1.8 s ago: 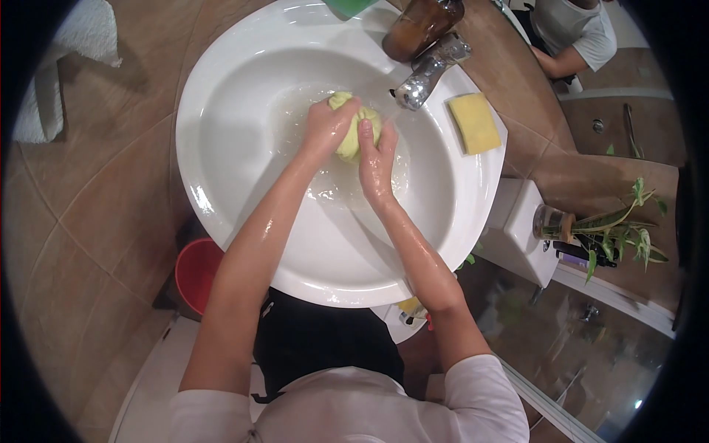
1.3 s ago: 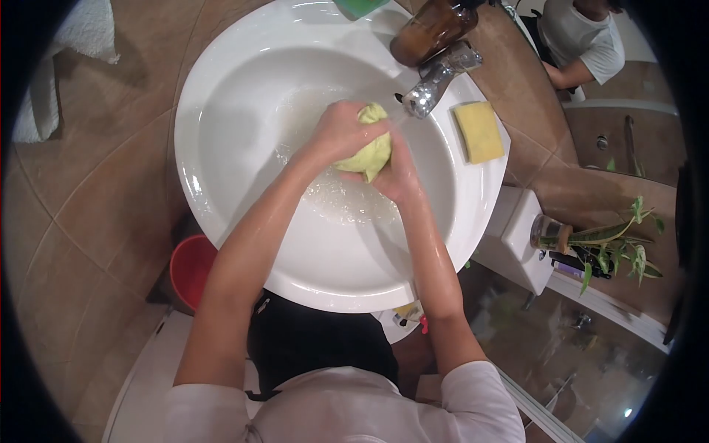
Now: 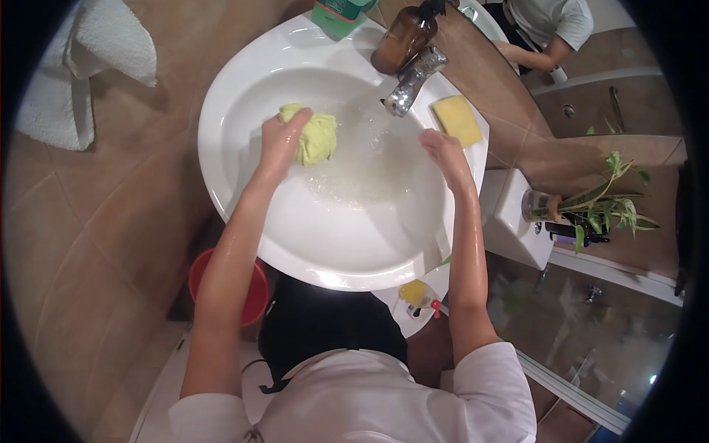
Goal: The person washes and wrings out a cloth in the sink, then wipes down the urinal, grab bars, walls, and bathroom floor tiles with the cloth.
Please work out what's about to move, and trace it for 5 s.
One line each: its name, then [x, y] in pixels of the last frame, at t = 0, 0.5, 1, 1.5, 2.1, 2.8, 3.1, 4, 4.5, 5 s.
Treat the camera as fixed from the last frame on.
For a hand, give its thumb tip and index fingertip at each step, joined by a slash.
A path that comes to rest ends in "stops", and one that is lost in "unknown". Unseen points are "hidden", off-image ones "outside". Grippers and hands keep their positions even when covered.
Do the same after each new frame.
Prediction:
yellow cleaning cloth: [312, 135] [352, 133] [350, 141] [357, 151] [382, 204] [343, 119] [361, 127] [355, 124] [365, 135] [375, 146]
left hand: [309, 109]/[308, 115] [347, 105]/[347, 113] [346, 113]/[347, 122] [355, 118]/[362, 125] [392, 186]/[387, 181] [350, 122]/[338, 106] [363, 136]/[357, 117] [355, 107]/[357, 112] [349, 122]/[360, 125] [378, 155]/[373, 152]
right hand: [430, 132]/[421, 130] [383, 107]/[366, 108] [390, 125]/[377, 132] [369, 124]/[372, 132] [442, 88]/[453, 61] [403, 179]/[389, 192] [432, 208]/[426, 215] [373, 106]/[369, 107] [334, 107]/[319, 102] [397, 121]/[381, 110]

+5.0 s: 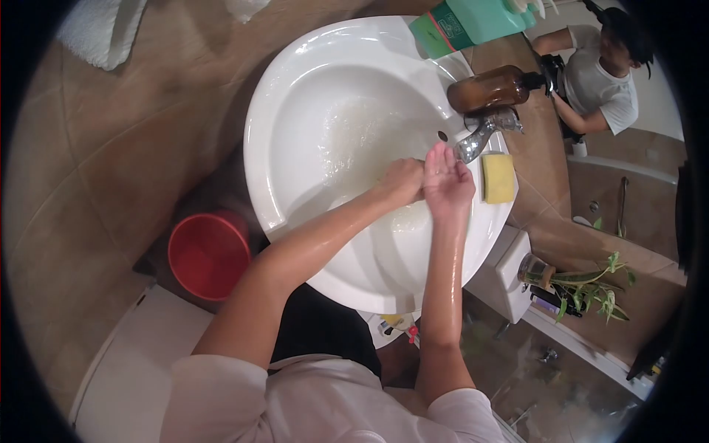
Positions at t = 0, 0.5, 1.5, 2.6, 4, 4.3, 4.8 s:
yellow cleaning cloth: [425, 177] [429, 189] [418, 162] [418, 144] [424, 177] [440, 155] [427, 197]
left hand: [424, 186]/[418, 181] [417, 191]/[420, 183] [431, 132]/[425, 140] [422, 139]/[423, 130] [425, 130]/[427, 142] [465, 134]/[468, 145] [398, 241]/[431, 222]
right hand: [458, 164]/[450, 149] [338, 221]/[338, 207] [449, 157]/[433, 145] [438, 145]/[433, 142] [452, 171]/[448, 178] [452, 164]/[469, 169] [412, 249]/[412, 240]

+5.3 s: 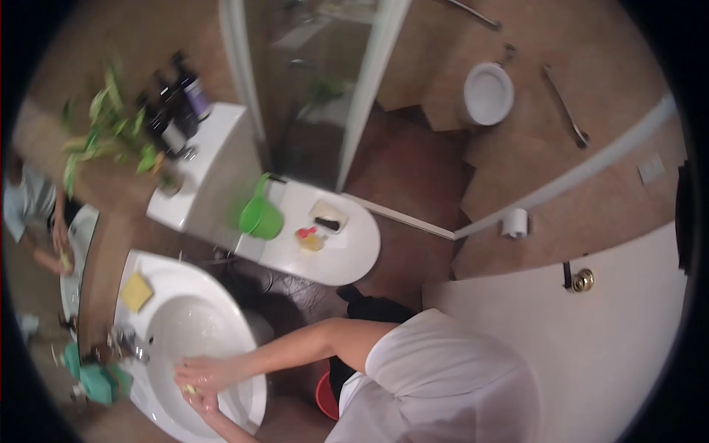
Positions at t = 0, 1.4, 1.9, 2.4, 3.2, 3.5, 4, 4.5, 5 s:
yellow cleaning cloth: [191, 390] [470, 100] [453, 78] [426, 66] [436, 118] [435, 162] [384, 147] [436, 112] [431, 110]
left hand: [193, 378]/[183, 369] [468, 93]/[467, 94] [446, 68]/[446, 79] [416, 59]/[414, 60] [358, 119]/[358, 120] [341, 142]/[340, 143] [363, 144]/[354, 136] unknown
right hand: [199, 393]/[183, 383] [469, 110]/[465, 110] [465, 74]/[461, 74] [446, 71]/[437, 75] [444, 113]/[441, 117] [435, 155]/[438, 159] [401, 140]/[398, 142] [428, 107]/[428, 109] [438, 102]/[436, 103]

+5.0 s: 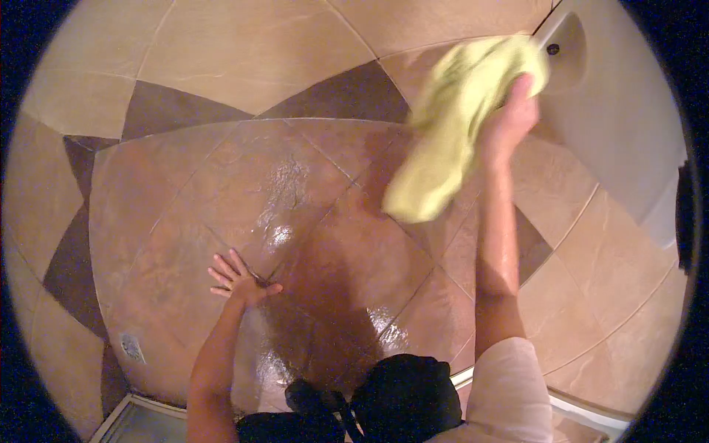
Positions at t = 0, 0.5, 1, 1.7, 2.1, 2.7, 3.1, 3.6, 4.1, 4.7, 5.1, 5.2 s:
yellow cleaning cloth: [465, 116] [464, 75] [553, 64] [526, 71] [524, 14] [517, 32] [644, 124] [534, 100] [538, 53] [525, 77] [513, 100] [512, 103]
right hand: [511, 72]/[486, 72] [440, 62]/[446, 55] [511, 56]/[538, 53] [510, 58]/[525, 56] [545, 11]/[563, 9] [544, 68]/[566, 64] [635, 131]/[657, 104] [525, 95]/[530, 88] [522, 43]/[544, 41] [516, 58]/[538, 58] [519, 92]/[526, 82] [519, 102]/[524, 90]

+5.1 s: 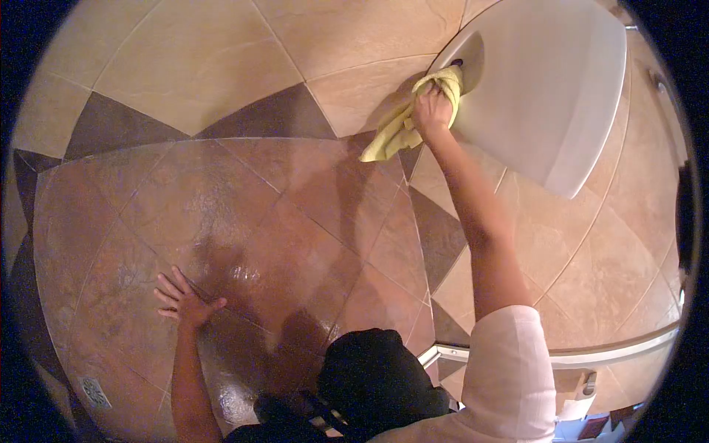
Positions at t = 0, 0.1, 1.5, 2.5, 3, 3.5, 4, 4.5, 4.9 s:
yellow cleaning cloth: [419, 109] [418, 111] [444, 92] [419, 130] [437, 103] [430, 147] [399, 149] [529, 177] [535, 129]
right hand: [424, 101]/[430, 92] [424, 109]/[429, 99] [434, 88]/[440, 79] [431, 129]/[430, 118] [453, 98]/[456, 82] [430, 153]/[429, 136] [414, 148]/[415, 130] [549, 197]/[555, 183] [522, 128]/[526, 100]

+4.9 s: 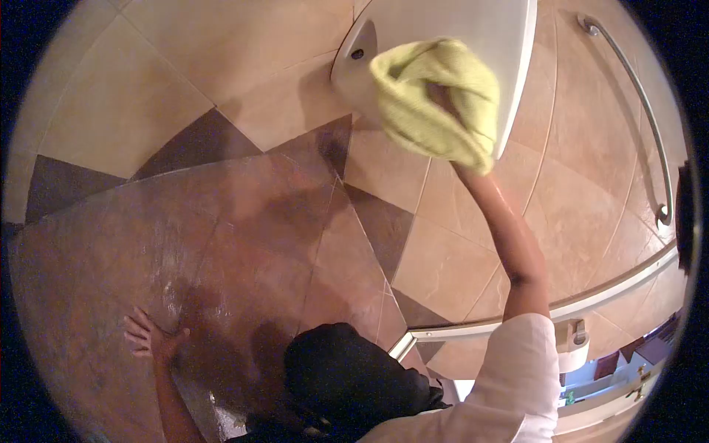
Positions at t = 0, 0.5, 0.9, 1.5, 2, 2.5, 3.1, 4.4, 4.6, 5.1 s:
yellow cleaning cloth: [436, 100] [350, 106] [348, 125] [339, 77] [405, 171] [374, 149] [486, 174] [391, 146] [451, 151] [529, 64]
left hand: [185, 336]/[133, 308] [187, 335]/[133, 308] [185, 335]/[133, 308] [188, 334]/[134, 307] [188, 334]/[133, 306] [171, 330]/[130, 295] [522, 98]/[547, 81] [521, 109]/[539, 87] [526, 106]/[543, 82] [530, 104]/[540, 80]
right hand: [420, 102]/[423, 74] [337, 101]/[341, 88] [344, 106]/[346, 90] [328, 91]/[328, 72] [409, 163]/[407, 151] [377, 151]/[376, 143] [486, 147]/[493, 130] [425, 119]/[409, 106] [480, 123]/[474, 111] [548, 37]/[527, 27]

